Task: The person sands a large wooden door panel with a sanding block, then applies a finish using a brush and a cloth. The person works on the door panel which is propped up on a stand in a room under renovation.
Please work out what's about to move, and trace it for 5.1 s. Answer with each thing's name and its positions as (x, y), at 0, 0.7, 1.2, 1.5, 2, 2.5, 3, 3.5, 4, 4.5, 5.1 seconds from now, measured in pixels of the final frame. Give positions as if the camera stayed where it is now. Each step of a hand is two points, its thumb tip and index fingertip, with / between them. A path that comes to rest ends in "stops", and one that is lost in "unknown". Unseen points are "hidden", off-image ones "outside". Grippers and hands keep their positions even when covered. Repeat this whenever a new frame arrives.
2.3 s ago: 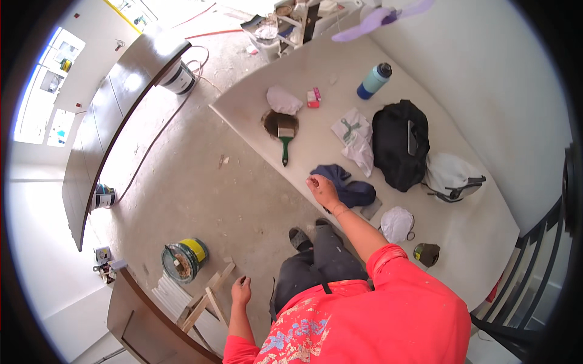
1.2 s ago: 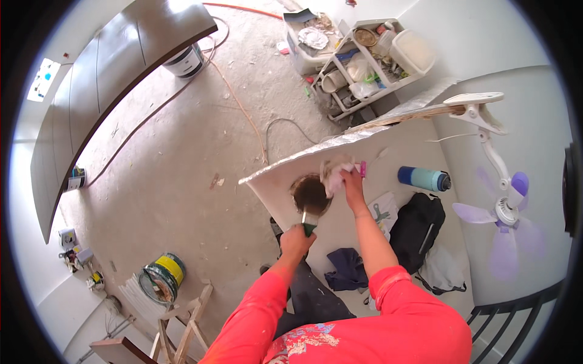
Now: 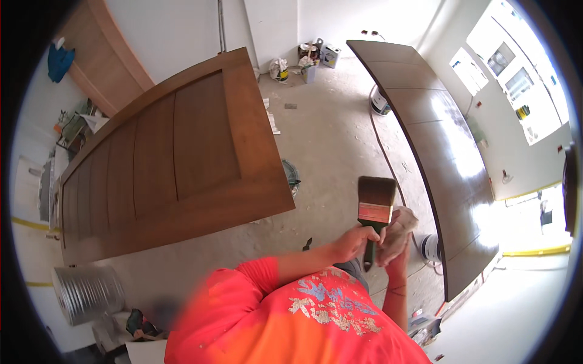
green-handled paintbrush: (373, 217) (392, 107) (347, 100) (332, 61) (295, 60) (282, 24) (236, 25) (199, 40) (176, 46) (167, 46) (192, 66)
stained white cloth: (397, 233) (407, 94) (366, 95) (340, 54) (311, 53) (290, 20) (267, 2) outside outside (155, 61) (139, 73)
left hand: (377, 241)/(377, 245) (396, 128)/(401, 130) (359, 118)/(355, 123) (347, 74)/(348, 80) (313, 72)/(312, 75) (298, 34)/(298, 35) (244, 35)/(247, 40) (208, 47)/(216, 47) (194, 51)/(189, 60) (178, 46)/(176, 49) (198, 56)/(202, 65)
right hand: (401, 232)/(391, 229) (406, 106)/(392, 103) (359, 103)/(346, 104) (337, 73)/(328, 73) (316, 77)/(311, 73) (289, 37)/(287, 41) (279, 20)/(273, 25) outside outside (147, 68)/(150, 77) (132, 87)/(141, 90)

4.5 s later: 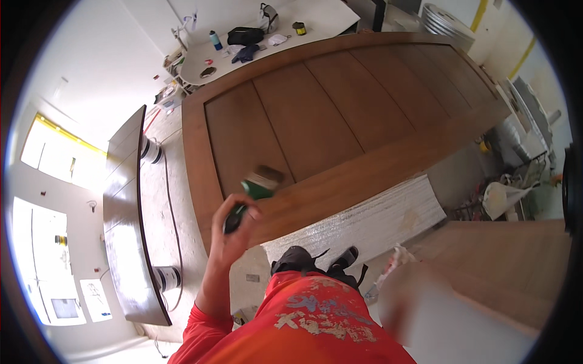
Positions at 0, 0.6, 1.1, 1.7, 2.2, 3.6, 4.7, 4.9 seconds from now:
green-handled paintbrush: (255, 189) (215, 159) (291, 165) (402, 203) (437, 216) (250, 203) (241, 165) (255, 235)
stained white cloth: (394, 268) (383, 201) (363, 174) (418, 262) (424, 290) (420, 232) (406, 205) (404, 206)
left hand: (255, 215)/(253, 202) (202, 167)/(206, 165) (249, 178)/(265, 174) (358, 199)/(370, 208) (407, 215)/(415, 221) (253, 224)/(243, 212) (244, 181)/(238, 172) (254, 236)/(249, 226)
right hand: (416, 259)/(404, 249) (402, 188)/(373, 184) (377, 151)/(353, 151) (429, 224)/(418, 234) (447, 264)/(436, 264) (435, 220)/(414, 213) (429, 188)/(398, 184) (426, 186)/(396, 183)

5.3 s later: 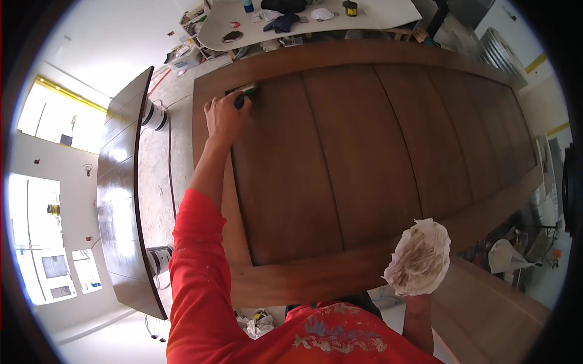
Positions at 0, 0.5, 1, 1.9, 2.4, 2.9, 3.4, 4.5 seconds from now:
green-handled paintbrush: (246, 93) (274, 244) (290, 161) (311, 264) (300, 100) (383, 305) (357, 332) (255, 211)
stained white cloth: (418, 258) (411, 255) (406, 254) (396, 242) (400, 245) (392, 250) (383, 274) (375, 360)
left hand: (248, 101)/(241, 95) (271, 252)/(267, 239) (287, 182)/(284, 169) (309, 269)/(306, 254) (304, 113)/(299, 104) (359, 306)/(358, 299) (348, 338)/(345, 322) (255, 202)/(254, 197)
right hand: (446, 248)/(421, 231) (438, 243)/(413, 230) (435, 239)/(416, 226) (421, 234)/(398, 224) (428, 237)/(407, 224) (423, 243)/(395, 231) (404, 274)/(387, 264) (397, 363)/(397, 346)

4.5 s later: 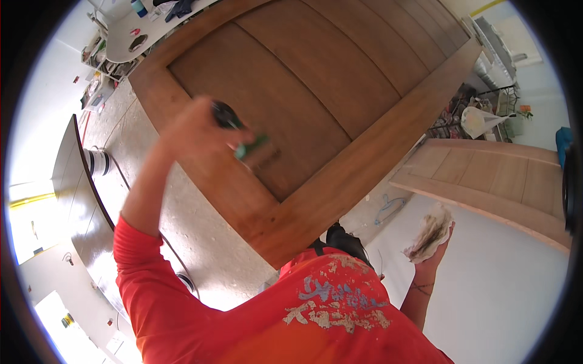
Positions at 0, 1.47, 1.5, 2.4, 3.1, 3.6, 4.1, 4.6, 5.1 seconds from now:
green-handled paintbrush: (246, 142) (295, 156) (294, 155) (218, 63) (284, 76) (262, 89) (321, 200) (239, 291) (312, 309)
stained white cloth: (430, 234) (428, 243) (429, 243) (427, 249) (425, 253) (354, 224) (370, 226) (385, 227) (357, 235)
left hand: (242, 131)/(238, 130) (298, 149)/(286, 148) (291, 142)/(280, 141) (233, 60)/(219, 66) (290, 67)/(277, 73) (255, 81)/(245, 84) (312, 210)/(318, 198) (236, 293)/(230, 288) (313, 308)/(308, 304)
right hand: (450, 224)/(439, 210) (444, 236)/(439, 222) (444, 237)/(439, 223) (447, 243)/(437, 231) (447, 249)/(436, 236) (360, 223)/(363, 206) (370, 220)/(374, 204) (394, 216)/(390, 208) (374, 215)/(357, 217)

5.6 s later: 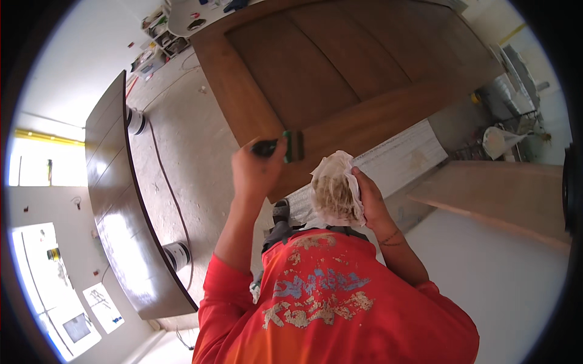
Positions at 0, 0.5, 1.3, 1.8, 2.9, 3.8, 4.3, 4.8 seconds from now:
green-handled paintbrush: (282, 147) (238, 162) (410, 236) (414, 184) (238, 44) (253, 42) (264, 39) (299, 97)
stained white cloth: (336, 190) (332, 210) (420, 235) (426, 187) (431, 110) (428, 105) (427, 106) (426, 110)
left hand: (279, 146)/(271, 149) (236, 157)/(237, 158) (398, 249)/(408, 234) (416, 191)/(415, 173) (238, 52)/(237, 45) (249, 53)/(252, 42) (263, 44)/(264, 38) (290, 108)/(297, 92)
right hand: (358, 169)/(340, 172) (361, 197)/(343, 188) (430, 234)/(429, 224) (439, 178)/(430, 174) (446, 96)/(426, 91) (442, 92)/(423, 88) (442, 94)/(424, 89) (441, 99)/(422, 93)

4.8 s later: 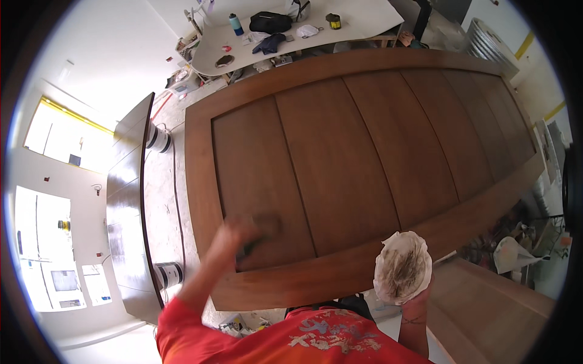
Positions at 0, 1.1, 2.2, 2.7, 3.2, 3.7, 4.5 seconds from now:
green-handled paintbrush: (259, 232) (261, 153) (317, 309) (241, 245) (223, 183) (236, 189) (221, 182)
stained white cloth: (402, 268) (398, 263) (371, 294) (366, 330) (363, 345) (362, 352) (362, 346)
left hand: (246, 243)/(257, 227) (262, 160)/(265, 148) (314, 312)/(318, 299) (239, 253)/(241, 248) (225, 190)/(229, 184) (236, 196)/(240, 189) (223, 192)/(228, 186)
right hand: (429, 256)/(410, 242) (429, 254)/(410, 238) (387, 289)/(382, 281) (395, 329)/(385, 310) (390, 348)/(382, 327) (387, 357)/(383, 337) (388, 351)/(383, 330)

